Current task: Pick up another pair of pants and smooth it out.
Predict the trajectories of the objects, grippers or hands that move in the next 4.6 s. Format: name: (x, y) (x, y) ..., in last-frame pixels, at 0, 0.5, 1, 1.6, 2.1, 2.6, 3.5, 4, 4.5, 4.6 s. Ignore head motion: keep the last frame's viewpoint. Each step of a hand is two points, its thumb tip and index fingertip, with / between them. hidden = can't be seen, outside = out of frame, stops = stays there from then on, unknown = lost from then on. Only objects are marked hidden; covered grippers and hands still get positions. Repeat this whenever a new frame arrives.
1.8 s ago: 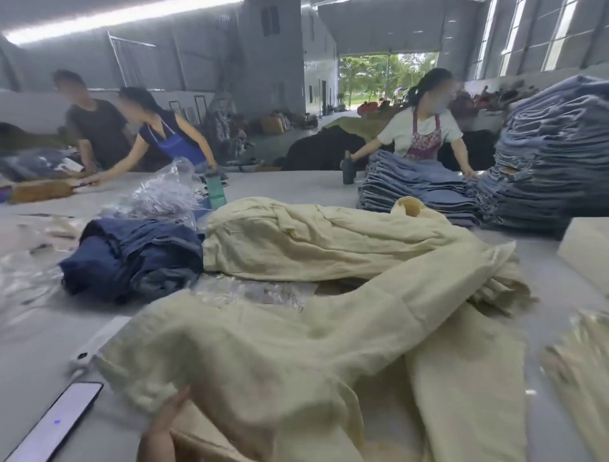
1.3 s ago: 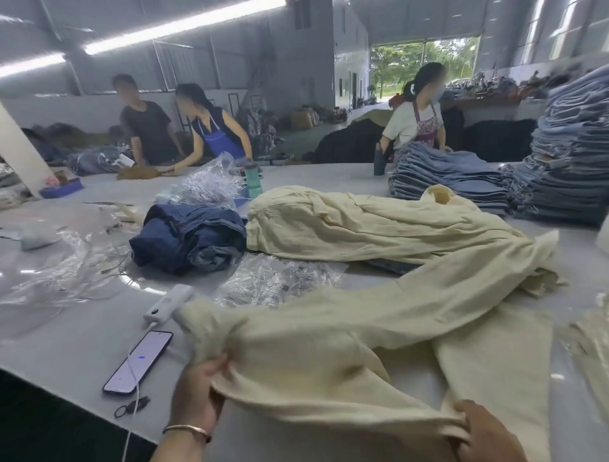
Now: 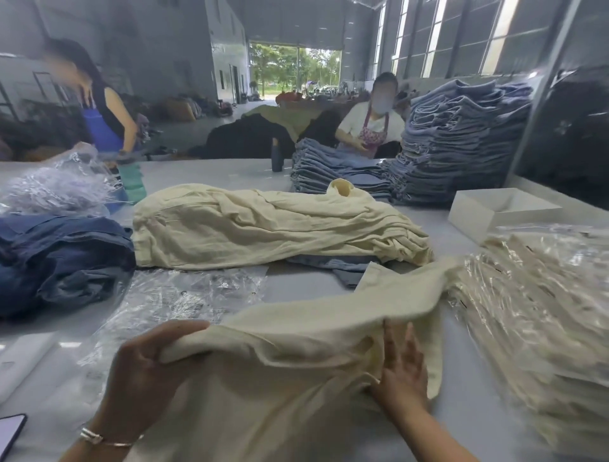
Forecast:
cream pants: (295, 357) (273, 346) (300, 310) (303, 333) (289, 337) (252, 344) (218, 356) (228, 350) (214, 310) (204, 325)
left hand: (206, 358)/(212, 324) (179, 320)/(168, 298) (160, 271)/(139, 288) (162, 410)/(150, 390) (112, 349)/(120, 337) (142, 428)/(126, 442) (63, 437)/(83, 427) (62, 448)/(77, 438) (53, 399)/(67, 399) (54, 411)/(56, 400)
right hand: (356, 362)/(396, 319) (380, 305)/(387, 307) (428, 235)/(430, 214) (380, 338)/(378, 313) (214, 366)/(222, 305) (177, 319)/(157, 301) (135, 430)/(107, 408) (179, 436)/(162, 399) (178, 233)/(196, 225) (176, 242)/(185, 229)

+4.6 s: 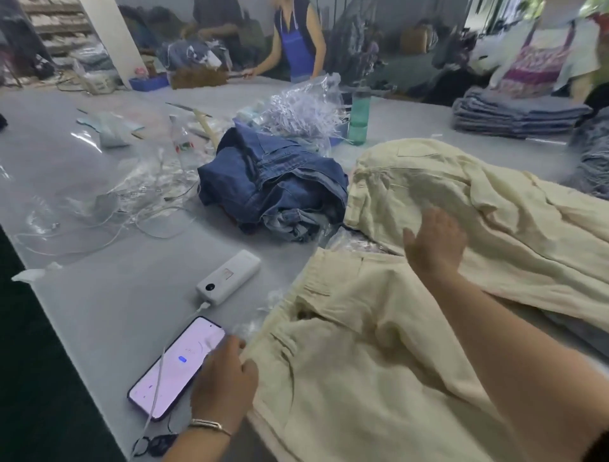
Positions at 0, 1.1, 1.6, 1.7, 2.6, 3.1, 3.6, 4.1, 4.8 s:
cream pants: (409, 371) outside outside outside outside outside outside outside outside
left hand: (243, 365)/(247, 352) (345, 407)/(350, 369) outside outside outside outside outside outside unknown
right hand: (408, 227)/(424, 213) outside outside outside outside outside outside unknown

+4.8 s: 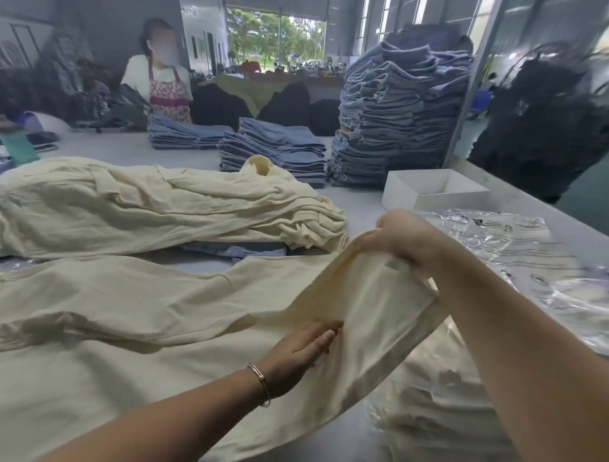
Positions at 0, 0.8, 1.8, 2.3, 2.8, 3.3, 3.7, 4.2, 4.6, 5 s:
cream pants: (190, 338) (222, 310) (243, 298) (235, 310) (196, 330) (119, 339) (80, 344) (81, 339) (63, 332) (51, 406)
left hand: (334, 331)/(346, 322) (327, 298)/(330, 284) (367, 285)/(372, 264) (341, 307)/(351, 277) (260, 347)/(260, 318) (12, 342)/(12, 334) outside outside outside outside
right hand: (353, 242)/(375, 244) (354, 301)/(346, 277) (381, 252)/(377, 245) (384, 244)/(366, 220) (375, 240)/(373, 231) (185, 251)/(187, 249) (55, 277)/(57, 272) (92, 265)/(100, 261) (72, 233)/(90, 234) outside

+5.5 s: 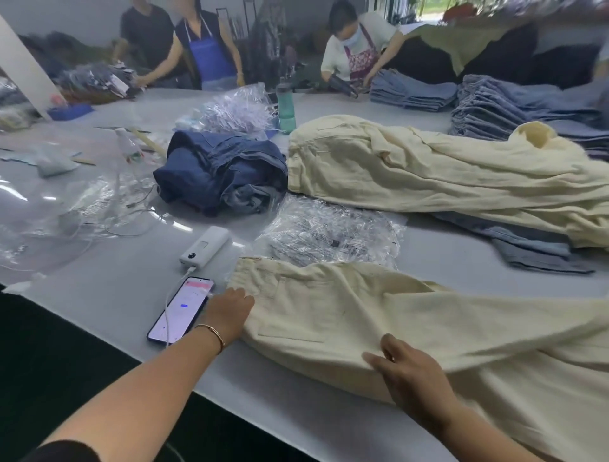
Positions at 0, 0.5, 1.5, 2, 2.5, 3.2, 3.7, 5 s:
cream pants: (457, 348) (442, 354) (504, 352) hidden hidden outside outside outside
left hand: (234, 309)/(245, 299) (292, 326)/(298, 310) outside unknown
right hand: (388, 369)/(371, 361) (387, 425)/(374, 393) outside unknown

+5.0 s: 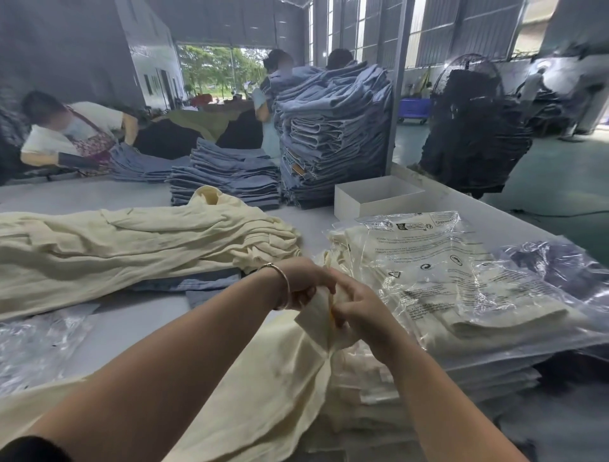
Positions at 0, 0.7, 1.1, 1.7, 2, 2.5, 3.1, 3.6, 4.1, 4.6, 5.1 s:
cream pants: (252, 395) (193, 397) (155, 423) (134, 448) (183, 444) (290, 372) (296, 359) (301, 351) (282, 355) (283, 356) (266, 364)
left hand: (331, 292)/(329, 290) (328, 390)/(317, 373) (253, 425)/(255, 402) outside (254, 354)/(254, 356) (335, 294)/(356, 254) (352, 288)/(354, 284) (350, 267)/(348, 267) (317, 238)/(316, 230) (351, 234)/(352, 233) (341, 252)/(328, 251)
right hand: (333, 312)/(315, 271) (377, 297)/(354, 283) (379, 285)/(366, 283) (384, 285)/(382, 291) (381, 290)/(357, 288) (351, 308)/(363, 315) (364, 320)/(358, 306) (372, 312)/(376, 308) (348, 265)/(368, 282) (374, 298)/(386, 319) (371, 270)/(376, 278)

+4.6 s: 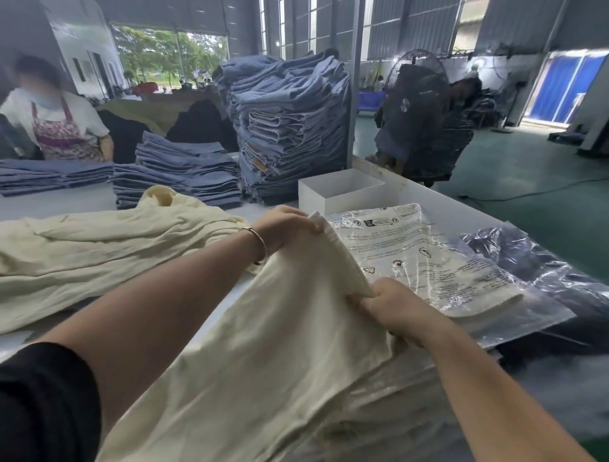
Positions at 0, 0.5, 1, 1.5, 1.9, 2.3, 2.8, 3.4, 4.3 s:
cream pants: (257, 371) (239, 382) (235, 402) (166, 427) outside outside outside outside outside
left hand: (321, 234)/(321, 233) (311, 253)/(298, 254) (203, 362)/(189, 362) (168, 433)/(160, 401) outside outside outside outside outside
right hand: (348, 299)/(362, 319) (343, 270)/(349, 279) (342, 257)/(356, 276) (310, 248)/(315, 252) (110, 315)/(111, 320) (102, 414)/(120, 407) (212, 398)/(222, 402) outside outside

